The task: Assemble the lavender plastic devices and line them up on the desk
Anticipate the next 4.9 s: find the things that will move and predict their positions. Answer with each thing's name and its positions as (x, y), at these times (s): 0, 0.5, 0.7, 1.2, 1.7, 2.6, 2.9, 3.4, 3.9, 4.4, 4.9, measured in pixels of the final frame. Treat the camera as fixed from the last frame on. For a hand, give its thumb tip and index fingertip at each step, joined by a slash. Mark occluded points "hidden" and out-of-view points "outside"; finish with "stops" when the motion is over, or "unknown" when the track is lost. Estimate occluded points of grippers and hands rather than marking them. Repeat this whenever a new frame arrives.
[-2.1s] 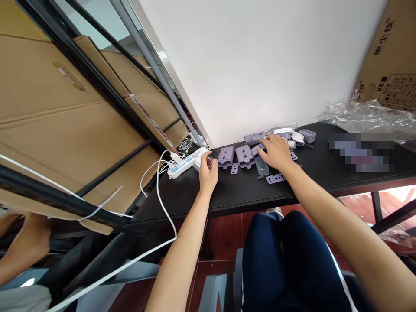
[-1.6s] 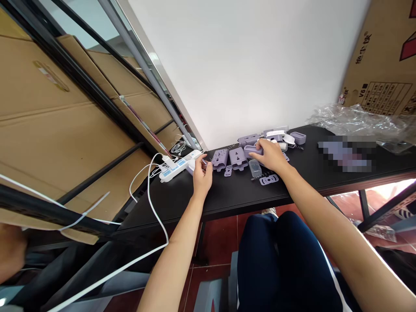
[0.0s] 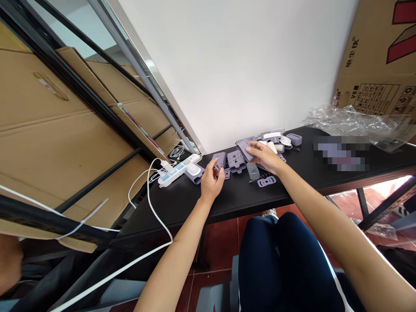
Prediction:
lavender device body with white oval top: (194, 173) (194, 173) (194, 173) (194, 173) (194, 173) (194, 173) (198, 174) (201, 174) (202, 178) (203, 177) (214, 178)
lavender end cap: (246, 149) (241, 155) (237, 159) (244, 153) (243, 155) (243, 156) (249, 150) (249, 149) (249, 148) (249, 149) (253, 146)
small lavender clip: (216, 170) (219, 167) (220, 166) (214, 164) (216, 165) (217, 167) (229, 175) (229, 175) (229, 175) (229, 175) hidden
left hand: (221, 169)/(218, 159) (224, 169)/(221, 158) (224, 169)/(222, 158) (217, 166)/(213, 156) (220, 168)/(216, 156) (220, 167)/(221, 159) (198, 163)/(201, 159) (193, 167)/(192, 166) (188, 177)/(189, 171) (197, 189)/(195, 169) (212, 190)/(206, 174)
right hand: (246, 148)/(245, 145) (242, 155)/(242, 148) (240, 160)/(241, 152) (243, 153)/(243, 147) (241, 156)/(240, 148) (242, 156)/(241, 147) (247, 149)/(246, 147) (247, 147)/(248, 146) (248, 147)/(247, 145) (248, 147)/(247, 146) (251, 143)/(252, 144)

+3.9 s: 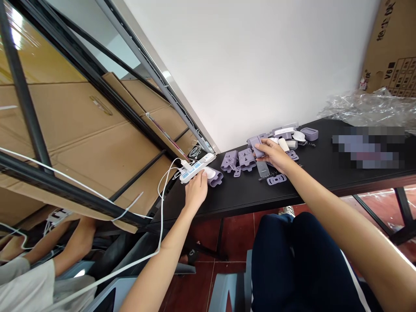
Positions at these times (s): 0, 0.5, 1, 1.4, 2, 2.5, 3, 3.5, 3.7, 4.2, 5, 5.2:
lavender device body with white oval top: (213, 176) (215, 175) (223, 176) (221, 174) (218, 174) (221, 174) stops
lavender end cap: (257, 146) (257, 147) (262, 144) (261, 145) (260, 146) (256, 148) (232, 159) (234, 158) (234, 159) (233, 159) (232, 164) (231, 163)
left hand: (202, 174)/(203, 169) (211, 185)/(209, 167) (224, 187)/(219, 172) (225, 183)/(212, 169) (224, 182)/(210, 168) (226, 183)/(212, 168) stops
right hand: (255, 145)/(256, 143) (255, 145)/(256, 144) (259, 142)/(260, 142) (259, 141)/(260, 145) (258, 142)/(259, 143) (254, 146)/(256, 145) (230, 156)/(230, 155) (228, 164)/(232, 150) (229, 164)/(233, 151) (230, 166)/(233, 150) (231, 160)/(234, 152) (232, 160)/(232, 153)

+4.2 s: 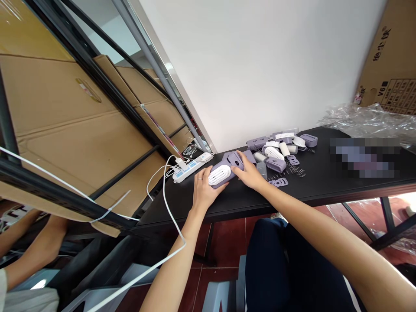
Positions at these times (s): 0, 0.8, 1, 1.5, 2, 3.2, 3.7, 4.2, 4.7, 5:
lavender device body with white oval top: (222, 174) (223, 174) (222, 172) (202, 169) (202, 170) (200, 174) stops
lavender end cap: (234, 160) (232, 165) (231, 163) (209, 160) (209, 165) stops
lavender housing with keyhole slots: (230, 159) (230, 159) (230, 159) (230, 159) (230, 159) (231, 152) (235, 158) (222, 163) (227, 165) (228, 167)
left hand: (225, 182)/(212, 166) (226, 183)/(214, 167) (225, 182)/(212, 166) (210, 176)/(194, 173) (206, 176)/(190, 171) (222, 163)/(224, 152) (217, 158)/(223, 153) (219, 160)/(218, 158) (223, 162)/(221, 162) (223, 164)/(221, 161)
right hand: (231, 167)/(235, 151) (234, 161)/(235, 153) (234, 161)/(233, 153) (230, 181)/(229, 185) (231, 182)/(230, 186) (234, 164)/(235, 155) (234, 161)/(236, 154) (251, 154)/(249, 150) (263, 154)/(266, 150) (266, 154)/(268, 151)

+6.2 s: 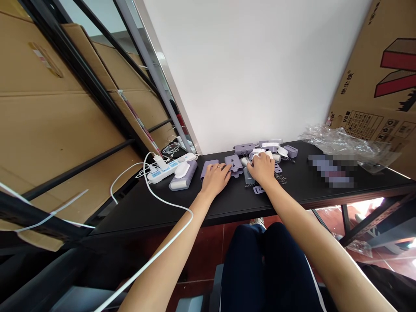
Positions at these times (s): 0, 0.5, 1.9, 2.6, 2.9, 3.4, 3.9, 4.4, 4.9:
lavender housing with keyhole slots: (209, 168) (211, 165) (207, 160) (204, 157) (209, 155) (229, 161) stops
cream white roller insert: (269, 157) (269, 157) (269, 157) (269, 157) (269, 156) (259, 148) (246, 151) (245, 153) (242, 155)
left hand: (229, 172)/(231, 165) (225, 169)/(226, 163) (212, 165)/(203, 156) (210, 162)/(196, 151) (215, 164)/(199, 148) (224, 170)/(221, 153) stops
right hand: (250, 163)/(253, 163) (250, 163)/(253, 163) (253, 161)/(253, 159) (286, 150)/(285, 148) (269, 158)/(273, 161) (256, 151)/(260, 147) (244, 148)/(244, 151) (242, 151)/(242, 150) (240, 156)/(238, 152)

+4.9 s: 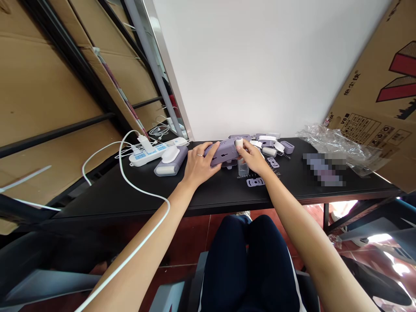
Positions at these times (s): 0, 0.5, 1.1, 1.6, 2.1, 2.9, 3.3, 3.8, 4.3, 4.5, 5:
lavender housing with keyhole slots: (222, 152) (223, 152) (223, 152) (222, 150) (210, 142) (207, 142) (219, 149) (225, 155) stops
cream white roller insert: (239, 145) (238, 144) (240, 147) (237, 144) (222, 133) (217, 131) (230, 140) (238, 147) stops
translucent plastic cover: (242, 168) (242, 168) (242, 168) (242, 168) (242, 168) (244, 150) (244, 141) (241, 143) stops
left hand: (218, 162)/(218, 143) (216, 161)/(218, 144) (215, 162)/(221, 148) (216, 160)/(218, 145) (210, 155)/(201, 136) (209, 154)/(197, 134) (217, 160)/(209, 140) (222, 167)/(218, 144) stops
right hand: (236, 147)/(234, 142) (239, 143)/(233, 143) (238, 146)/(232, 143) (237, 145)/(231, 142) (246, 141)/(243, 152) (239, 158)/(242, 154) (246, 144)/(247, 138) (246, 144)/(244, 137) (244, 145)/(242, 139) stops

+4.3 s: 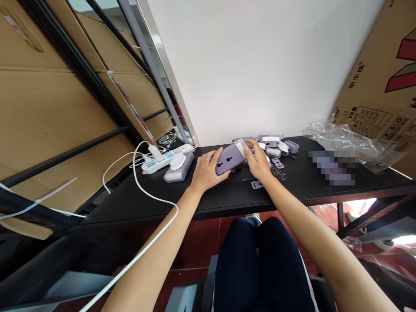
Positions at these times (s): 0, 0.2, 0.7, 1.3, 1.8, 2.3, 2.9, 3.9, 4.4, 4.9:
lavender housing with keyhole slots: (228, 159) (228, 159) (228, 159) (228, 159) (227, 159) (227, 157) (189, 145) (209, 147) (220, 138) (223, 148)
cream white roller insert: (240, 150) (240, 148) (240, 149) (240, 148) (241, 148) (241, 146) (189, 130) (215, 133) (226, 122) (222, 132)
translucent plastic cover: (242, 146) (241, 146) (241, 146) (241, 147) (242, 149) (242, 146) (190, 129) (216, 131) (227, 119) (222, 130)
white oval brush piece: (260, 154) (260, 154) (260, 154) (260, 154) (260, 154) (260, 154) (257, 153) (244, 149) (239, 146) (236, 141)
left hand: (227, 170)/(221, 149) (227, 170)/(221, 149) (227, 171)/(222, 149) (227, 171)/(222, 149) (228, 170)/(221, 149) (228, 168)/(219, 147) (197, 150)/(181, 146) (215, 157)/(199, 142) (227, 149)/(207, 136) (229, 153)/(221, 143)
right hand: (246, 148)/(244, 141) (244, 149)/(243, 142) (244, 149)/(242, 142) (243, 150)/(241, 143) (238, 155)/(240, 142) (236, 154)/(240, 140) (259, 154)/(259, 147) (244, 147)/(248, 144) (241, 140)/(241, 141) (241, 134)/(234, 135)

